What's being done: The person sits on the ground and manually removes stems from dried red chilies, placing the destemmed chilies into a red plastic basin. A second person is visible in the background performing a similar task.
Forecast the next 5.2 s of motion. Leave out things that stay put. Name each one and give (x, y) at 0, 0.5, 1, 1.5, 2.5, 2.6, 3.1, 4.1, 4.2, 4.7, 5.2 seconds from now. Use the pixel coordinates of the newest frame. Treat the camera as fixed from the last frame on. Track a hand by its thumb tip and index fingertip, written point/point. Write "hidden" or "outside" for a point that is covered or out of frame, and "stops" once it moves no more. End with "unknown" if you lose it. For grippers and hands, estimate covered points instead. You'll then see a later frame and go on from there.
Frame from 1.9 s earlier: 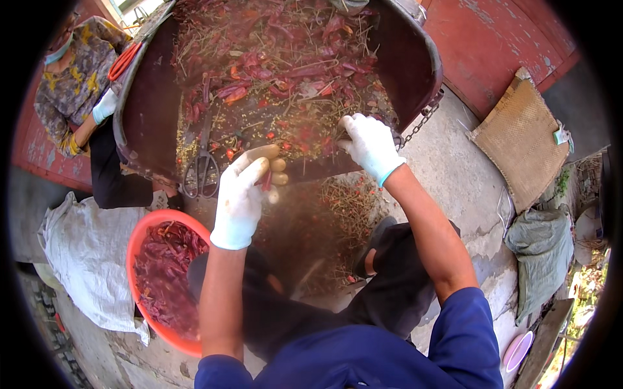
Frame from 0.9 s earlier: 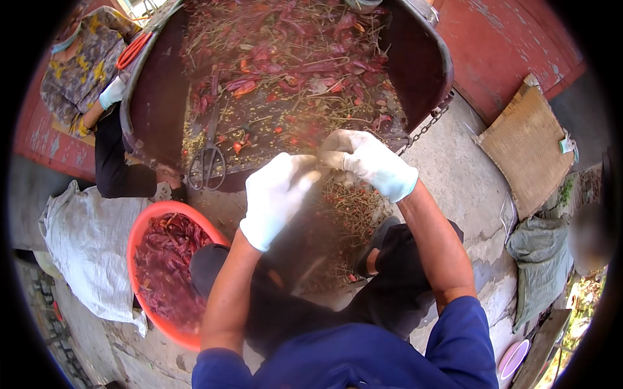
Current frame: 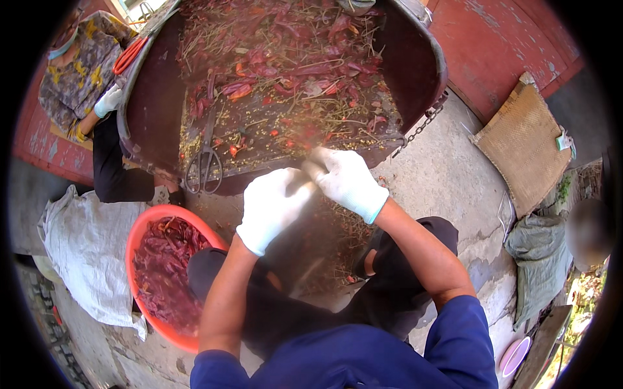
dark red dried chili: hidden hidden (301, 182) (285, 179) hidden hidden hidden hidden hidden hidden hidden
small dried red chili: (375, 122) (375, 122) (376, 113) (377, 107) (309, 154) (309, 156) (307, 163) (308, 155) (309, 155) (309, 167) (304, 167)
left hand: (311, 186)/(303, 178) (301, 182)/(301, 177) (272, 163)/(285, 161) (270, 160)/(280, 145) (302, 164)/(301, 152) (302, 166)/(303, 156) (298, 165)/(296, 157) (298, 165)/(300, 162) (300, 166)/(301, 162) (303, 176)/(296, 164) (300, 174)/(294, 164)
right hand: (309, 165)/(311, 167) (309, 156)/(315, 160) (381, 123)/(375, 114) (380, 127)/(378, 118) (310, 168)/(306, 155) (311, 171)/(306, 158) (314, 169)/(308, 159) (313, 160)/(309, 153) (314, 160)/(310, 153) (311, 166)/(308, 161) (312, 171)/(300, 157)

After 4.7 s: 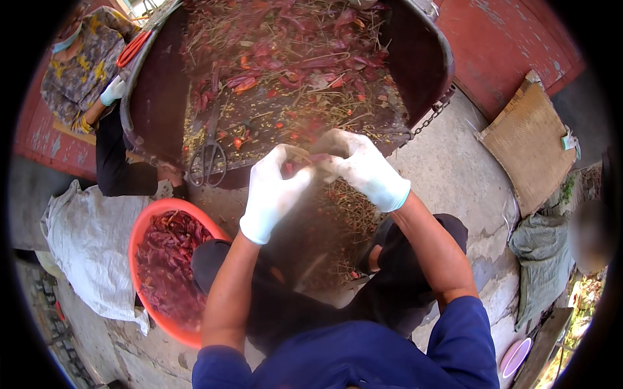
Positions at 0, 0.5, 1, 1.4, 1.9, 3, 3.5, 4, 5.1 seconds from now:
bunch of dried red chilies: (289, 170) (287, 168) (293, 172) (294, 174) hidden hidden hidden hidden (263, 160)
left hand: (308, 169)/(301, 157) (306, 167)/(299, 156) (315, 170)/(310, 158) (314, 171)/(308, 158) (315, 177)/(305, 168) (316, 191)/(309, 186) (308, 161)/(313, 166) (295, 149)/(294, 140) (252, 133)/(260, 124)
right hand: (317, 158)/(314, 153) (318, 163)/(305, 149) (319, 155)/(312, 146) (320, 155)/(314, 145) (314, 167)/(312, 154) (319, 182)/(319, 174) (341, 132)/(339, 127) (325, 111)/(321, 122) (353, 98)/(354, 95)

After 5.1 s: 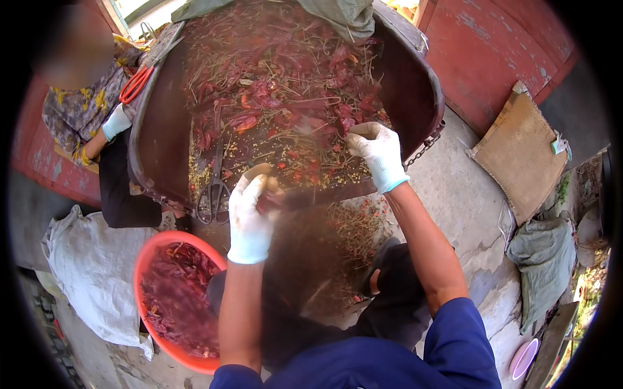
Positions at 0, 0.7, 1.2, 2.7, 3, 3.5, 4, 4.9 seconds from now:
bunch of dried red chilies: (270, 201) (280, 208) hidden hidden hidden (318, 231) (302, 217) (319, 216)
long crimson dried chili: (346, 120) (334, 131) (341, 137) (323, 228) (319, 239) (333, 245) (317, 227) hidden
crumpled dried red chili: hidden hidden hidden (379, 161) (379, 161) (375, 154) (371, 149) (326, 199)
left hand: (258, 176)/(265, 167) (276, 175)/(286, 178) (293, 181)/(292, 169) (315, 208)/(314, 211) (318, 217)/(313, 212) (320, 209)/(317, 208) (295, 189)/(300, 180) (322, 205)/(317, 183)
right hand: (350, 136)/(350, 133) (342, 146)/(336, 139) (347, 130)/(342, 129) (318, 202)/(318, 193) (320, 205)/(317, 202) (365, 143)/(358, 141) (370, 156)/(373, 144) (334, 196)/(324, 192)

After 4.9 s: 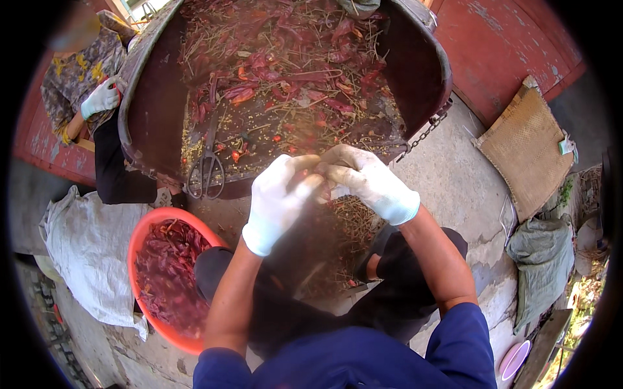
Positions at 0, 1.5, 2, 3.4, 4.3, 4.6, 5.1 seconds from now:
bunch of dried red chilies: (313, 193) (309, 200) hidden (292, 198) (293, 192) (299, 208) (293, 198)
long crimson dried chili: hidden hidden hidden (307, 206) (310, 218) (311, 223) (310, 213)
left hand: (316, 180)/(312, 156) (316, 189)/(310, 180) (319, 204)/(314, 194) (295, 159)/(299, 156) (302, 189)/(300, 180) (317, 200)/(315, 190) (303, 174)/(305, 168)
right hand: (329, 170)/(320, 166) (317, 159)/(310, 161) (312, 180)/(309, 175) (339, 143)/(339, 136) (309, 179)/(317, 176) (331, 144)/(325, 156) (360, 123)/(356, 115)

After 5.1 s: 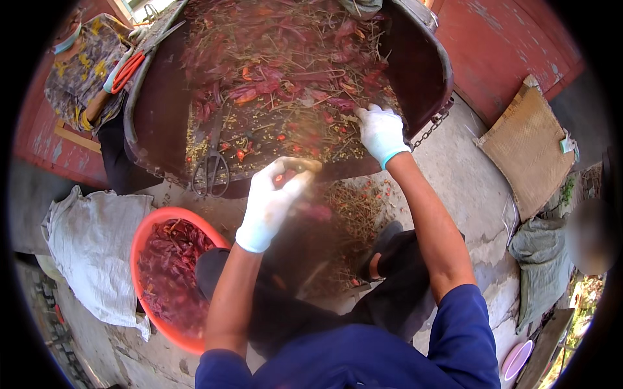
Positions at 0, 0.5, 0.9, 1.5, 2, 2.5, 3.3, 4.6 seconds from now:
bunch of dried red chilies: (298, 196) (296, 193) (296, 183) (303, 201) (304, 205) (309, 204) (312, 191) (307, 187)
tapered dried red chili: (341, 103) (341, 113) (323, 163) (324, 179) (325, 183) (327, 181) hidden hidden
left hand: (308, 173)/(310, 167) (307, 171)/(308, 162) (310, 170)/(311, 157) (315, 173)/(317, 163) (315, 172)/(319, 165) (320, 174)/(321, 169) (321, 187)/(318, 176) (316, 181)/(313, 170)
right hand: (363, 122)/(360, 115) (362, 125)/(361, 122) (344, 165)/(337, 158) (337, 172)/(325, 165) (342, 176)/(330, 169) (342, 182)/(331, 177) (336, 190)/(334, 184) (334, 184)/(328, 179)

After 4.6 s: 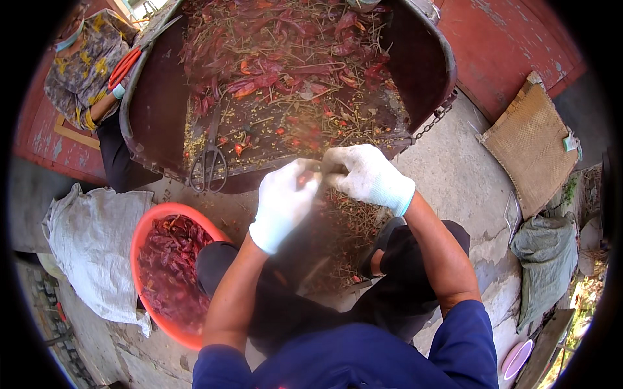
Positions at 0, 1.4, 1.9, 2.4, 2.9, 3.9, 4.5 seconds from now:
bunch of dried red chilies: (306, 182) (307, 200) (302, 182) (273, 175) (234, 214) (182, 269) hidden
orange-red dried chili: hidden hidden hidden hidden hidden (335, 149) (303, 167)
left hand: (315, 176)/(313, 164) (321, 176)/(321, 164) (315, 176)/(309, 166) (294, 162)/(293, 156) (291, 209)/(282, 208) (189, 271)/(169, 259) (241, 126)/(227, 107)
right hand: (334, 178)/(328, 173) (340, 167)/(333, 162) (323, 166)/(327, 161) (306, 145)/(301, 146) (282, 196)/(296, 188) (339, 133)/(329, 138) (316, 170)/(301, 166)

